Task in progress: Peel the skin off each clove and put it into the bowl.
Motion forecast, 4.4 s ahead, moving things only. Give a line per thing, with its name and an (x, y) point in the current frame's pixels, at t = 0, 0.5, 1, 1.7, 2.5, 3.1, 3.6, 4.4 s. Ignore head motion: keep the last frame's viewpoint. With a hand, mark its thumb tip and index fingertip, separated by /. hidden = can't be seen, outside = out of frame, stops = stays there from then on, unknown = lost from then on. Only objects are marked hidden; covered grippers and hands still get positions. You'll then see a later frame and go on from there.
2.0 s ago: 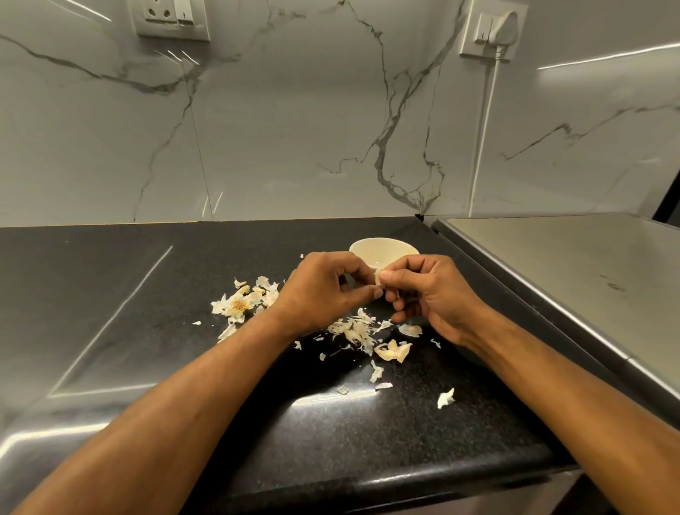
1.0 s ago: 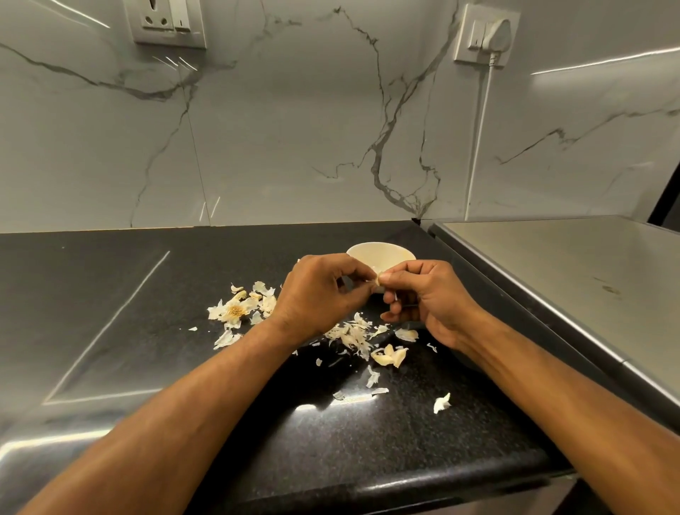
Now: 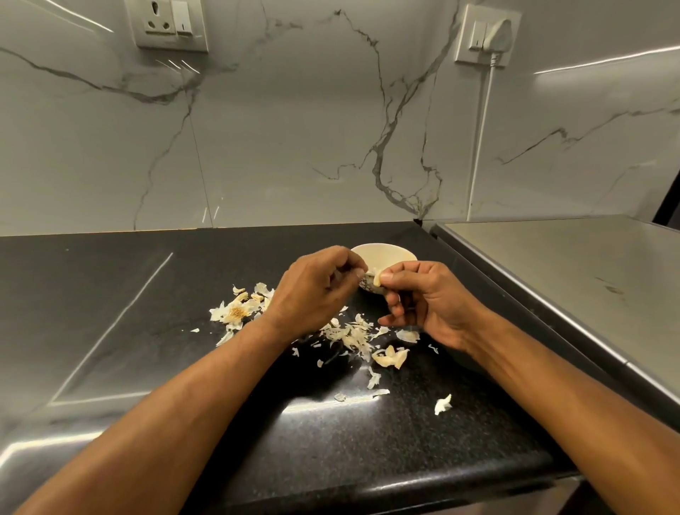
left hand: (361, 269)/(361, 268) (378, 285)/(369, 289) (371, 282)/(367, 287) (376, 281)/(378, 272) (371, 282)/(373, 280) (352, 292)/(367, 289) (368, 288)/(369, 285) (359, 286)/(363, 290)
right hand: (375, 280)/(378, 284) (378, 278)/(377, 281) (375, 277)/(378, 285) (379, 276)/(380, 281) (375, 279)/(376, 283) (380, 280)/(379, 280) (373, 291)/(376, 290) (378, 295)/(372, 292)

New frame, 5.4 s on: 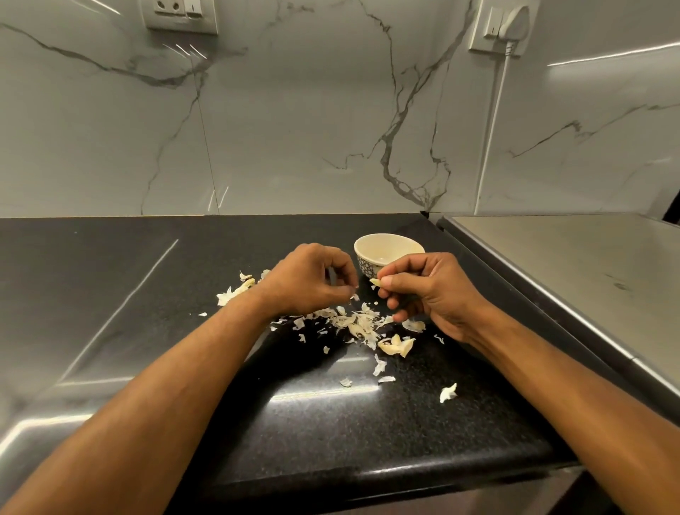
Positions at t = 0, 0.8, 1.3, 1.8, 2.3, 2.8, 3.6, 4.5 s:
left hand: (351, 291)/(354, 289) (365, 279)/(372, 282) (370, 274)/(376, 281) (357, 292)/(351, 295) (370, 284)/(373, 284) (366, 280)/(369, 286) (369, 268)/(373, 275) (374, 282)/(375, 278)
right hand: (379, 284)/(378, 282) (380, 281)/(375, 279) (385, 275)/(376, 275) (382, 284)/(377, 278) (376, 287)/(377, 281) (379, 282)/(375, 280) (386, 272)/(380, 270) (380, 275)/(378, 274)

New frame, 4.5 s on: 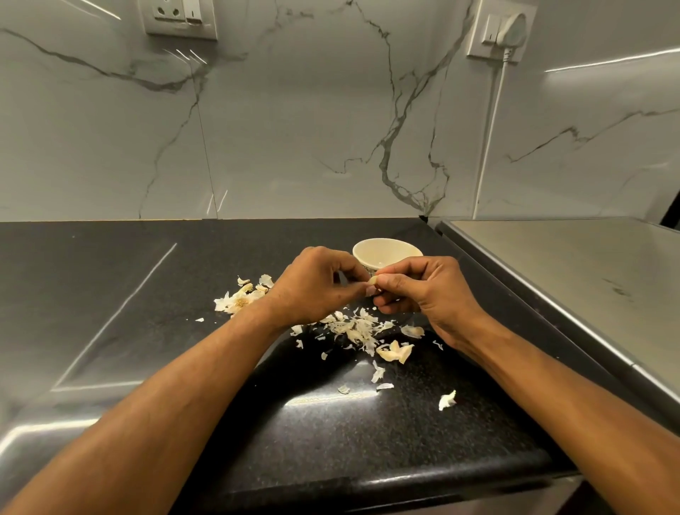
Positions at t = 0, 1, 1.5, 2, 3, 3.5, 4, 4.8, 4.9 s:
small pale garlic clove: (373, 280) (376, 271) stops
left hand: (373, 287)/(374, 284) (368, 266)/(371, 280) (371, 263)/(373, 278) (376, 271)/(375, 275) (371, 276)/(378, 275) (371, 274)/(376, 268) (378, 283)/(376, 273) (380, 272)/(377, 274) (380, 271)/(376, 275)
right hand: (379, 281)/(376, 280) (383, 271)/(380, 270) (382, 271)/(378, 270) (381, 268)/(376, 271) (386, 266)/(383, 268) (387, 268)/(380, 263) (388, 272)/(385, 262) (383, 275)/(378, 271) (383, 274)/(377, 270)

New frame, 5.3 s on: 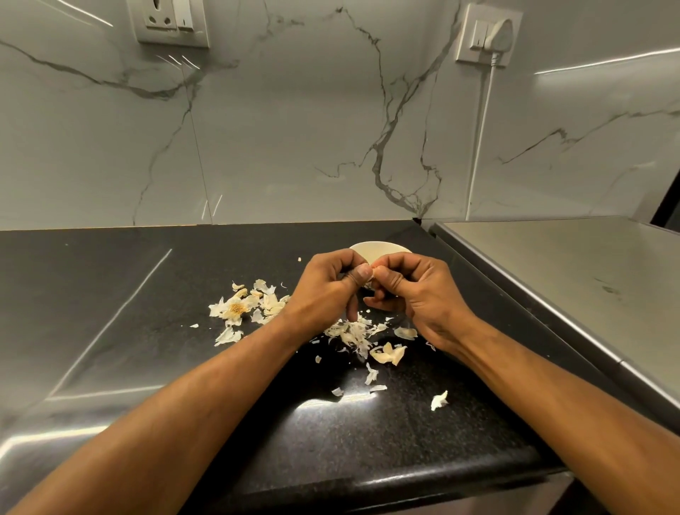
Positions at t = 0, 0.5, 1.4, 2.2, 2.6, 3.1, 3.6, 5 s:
left hand: (367, 265)/(367, 280) (376, 268)/(376, 276) (372, 243)/(381, 275) (368, 270)/(373, 272) (371, 270)/(376, 273) (369, 268)/(375, 267) (374, 275)/(374, 270) (372, 274)/(372, 274)

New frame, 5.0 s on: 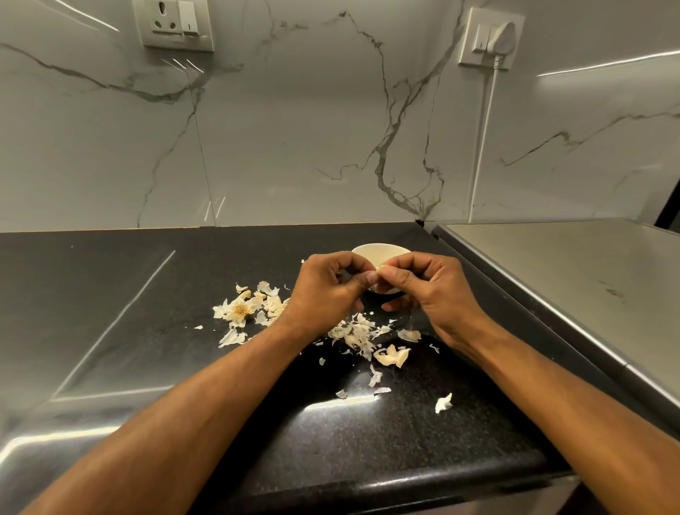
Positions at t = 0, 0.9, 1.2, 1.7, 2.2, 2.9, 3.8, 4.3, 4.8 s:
small pale garlic clove: (377, 273) (382, 274) (382, 276) (378, 275) (381, 271) (377, 267) (388, 258) hidden hidden
slender curved garlic clove: (388, 359) (388, 359) (388, 359) (388, 359) (388, 359) (388, 359) (388, 359) (388, 359) (387, 330)
left hand: (375, 276)/(375, 276) (368, 271)/(374, 278) (382, 278)/(380, 281) (372, 271)/(372, 280) (377, 269)/(376, 278) (376, 266)/(377, 280) (367, 290)/(368, 288) (367, 295)/(370, 297) (367, 293)/(370, 295)
right hand: (385, 271)/(379, 271) (387, 270)/(384, 276) (382, 276)/(383, 279) (380, 273)/(379, 276) (383, 272)/(379, 274) (378, 273)/(374, 268) (385, 254)/(384, 243) (389, 343)/(376, 325) (389, 327)/(382, 320)

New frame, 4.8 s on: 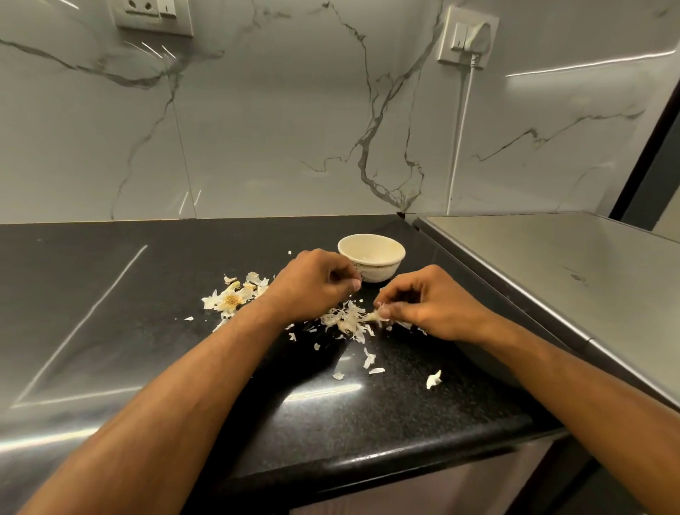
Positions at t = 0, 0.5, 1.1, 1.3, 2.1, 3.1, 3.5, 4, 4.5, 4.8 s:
slender curved garlic clove: (378, 315) (383, 293) (395, 294) (387, 281) (363, 250) (359, 265) (361, 251) (387, 239) (367, 267) (365, 267)
left hand: (357, 281)/(361, 283) (384, 292)/(380, 293) (391, 295)/(385, 291) (388, 286)/(385, 285) (356, 252)/(356, 252) (349, 265)/(352, 269) (350, 250)/(355, 253) (350, 262)/(353, 271) (360, 268)/(362, 260) (357, 266)/(361, 259)
right hand: (380, 313)/(372, 306) (381, 291)/(382, 283) (390, 281)/(394, 263) (385, 273)/(390, 262) (365, 250)/(368, 243) (358, 269)/(356, 259) (367, 255)/(367, 229) (388, 240)/(386, 230) (368, 266)/(368, 263) (366, 264)/(362, 267)

